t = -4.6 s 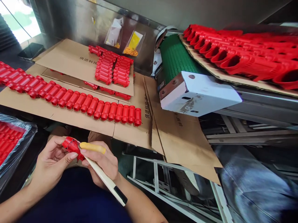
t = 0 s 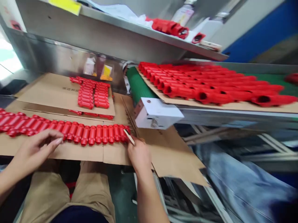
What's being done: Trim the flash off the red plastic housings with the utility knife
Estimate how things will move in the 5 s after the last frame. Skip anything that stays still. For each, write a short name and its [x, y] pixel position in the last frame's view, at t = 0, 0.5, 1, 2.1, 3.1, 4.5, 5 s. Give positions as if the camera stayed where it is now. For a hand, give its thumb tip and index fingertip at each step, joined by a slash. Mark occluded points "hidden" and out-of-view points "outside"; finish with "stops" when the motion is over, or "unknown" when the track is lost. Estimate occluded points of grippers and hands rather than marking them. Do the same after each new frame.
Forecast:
cream and black utility knife: [129, 138] [144, 159] hidden [104, 194] outside outside [106, 212]
red plastic housing: [76, 81] [78, 79] [70, 107] [64, 189] [56, 183] [61, 190] [59, 182]
left hand: [61, 140]/[62, 138] [80, 82]/[79, 77] [69, 109]/[71, 107] [61, 174]/[56, 181] [56, 176]/[58, 165] [65, 178]/[74, 170] [58, 175]/[60, 165]
right hand: [131, 140]/[128, 136] [139, 156]/[135, 146] unknown

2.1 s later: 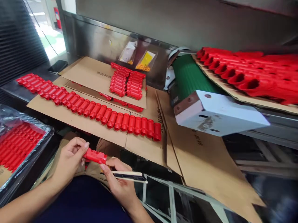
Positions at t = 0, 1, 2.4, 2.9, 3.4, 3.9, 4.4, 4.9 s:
cream and black utility knife: [126, 176] [123, 197] [120, 196] [132, 190] [120, 191] [119, 194] [123, 192] [125, 155]
red plastic housing: [95, 156] [89, 149] [91, 157] [92, 149] [93, 151] [92, 152] [94, 153] [93, 162]
left hand: [93, 144]/[87, 148] [87, 145]/[88, 137] [93, 149]/[99, 146] [90, 144]/[90, 138] [95, 157]/[90, 153] [95, 158]/[90, 154] [95, 158]/[91, 154] [83, 151]/[99, 148]
right hand: [103, 163]/[102, 171] [99, 177]/[97, 165] [92, 181]/[89, 176] [104, 173]/[103, 171] [99, 166]/[96, 159] [101, 165]/[96, 160] [100, 167]/[98, 161] [101, 153]/[102, 161]

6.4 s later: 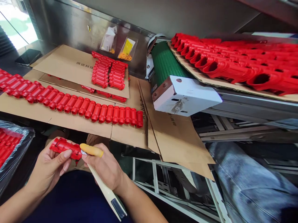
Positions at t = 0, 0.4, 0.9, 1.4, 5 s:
cream and black utility knife: [105, 188] [114, 180] [110, 185] [109, 182] [140, 148]
red plastic housing: [66, 148] [66, 155] [65, 156] [65, 157] [146, 121]
red plastic housing: [97, 56] [97, 56] [97, 56] [97, 56] [97, 103]
left hand: [73, 148]/[71, 148] [78, 157]/[69, 150] [79, 159]/[69, 151] [79, 159]/[69, 152] [82, 108]/[84, 105]
right hand: [86, 164]/[80, 162] [89, 161]/[87, 154] [88, 161]/[84, 156] [88, 160]/[84, 156] [121, 140]/[116, 140]

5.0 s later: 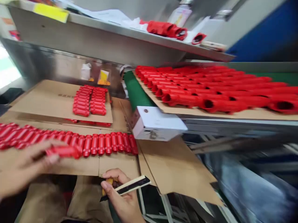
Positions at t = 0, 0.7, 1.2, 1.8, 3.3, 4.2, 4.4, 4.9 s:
cream and black utility knife: [127, 188] [84, 206] [88, 203] outside outside outside outside outside
red plastic housing: [64, 152] outside outside [22, 219] [28, 221] outside outside outside
left hand: [56, 151]/[62, 143] [35, 218]/[36, 221] [41, 221]/[35, 204] [40, 202]/[44, 185] [41, 201]/[47, 184] [40, 205]/[45, 185] [41, 204]/[45, 184] [49, 222]/[45, 215]
right hand: [104, 182]/[101, 179] [56, 208]/[65, 214] [64, 203]/[66, 212] outside/[50, 222] outside outside outside outside

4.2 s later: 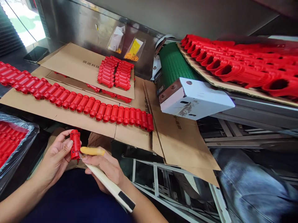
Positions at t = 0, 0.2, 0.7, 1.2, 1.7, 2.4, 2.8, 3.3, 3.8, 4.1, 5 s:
cream and black utility knife: [110, 185] [111, 185] [108, 178] [107, 183] [121, 172] [116, 181] [114, 179] [114, 178] [116, 177] [117, 177] [105, 146]
red plastic housing: [75, 144] [75, 144] [76, 148] [77, 148] [81, 152] [71, 147] [71, 149] [71, 150] [70, 149] [72, 148] [73, 147]
left hand: [76, 141]/[75, 132] [76, 141]/[74, 132] [82, 154]/[78, 149] [82, 153]/[77, 150] [80, 151]/[75, 141] [77, 148]/[73, 140] [78, 149]/[75, 142] [76, 151]/[74, 144] [75, 150]/[73, 144] [76, 149]/[74, 142] [78, 149]/[71, 132]
right hand: [84, 168]/[80, 161] [93, 160]/[88, 156] [86, 159]/[81, 153] [87, 159]/[82, 153] [99, 152]/[96, 148] [94, 160]/[89, 150] [89, 163]/[84, 155] [89, 163]/[85, 156] [90, 163]/[87, 158] [91, 162]/[88, 158] [96, 144]/[92, 142]

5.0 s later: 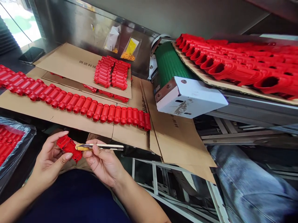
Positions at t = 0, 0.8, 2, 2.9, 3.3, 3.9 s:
cream and black utility knife: [101, 147] [108, 172] [114, 167] [115, 170] [101, 189] [120, 160]
red plastic housing: [70, 148] [76, 152] [73, 150] [79, 156] [72, 151] [73, 150]
left hand: [74, 151]/[68, 134] [74, 152]/[72, 141] [74, 149]/[67, 138] [80, 154]/[77, 141] [80, 157]/[72, 145] [69, 146]/[68, 136]
right hand: [93, 145]/[89, 143] [86, 159]/[81, 151] [93, 152]/[88, 149] [89, 158]/[85, 152] [82, 162]/[76, 154] [102, 161]/[99, 152]

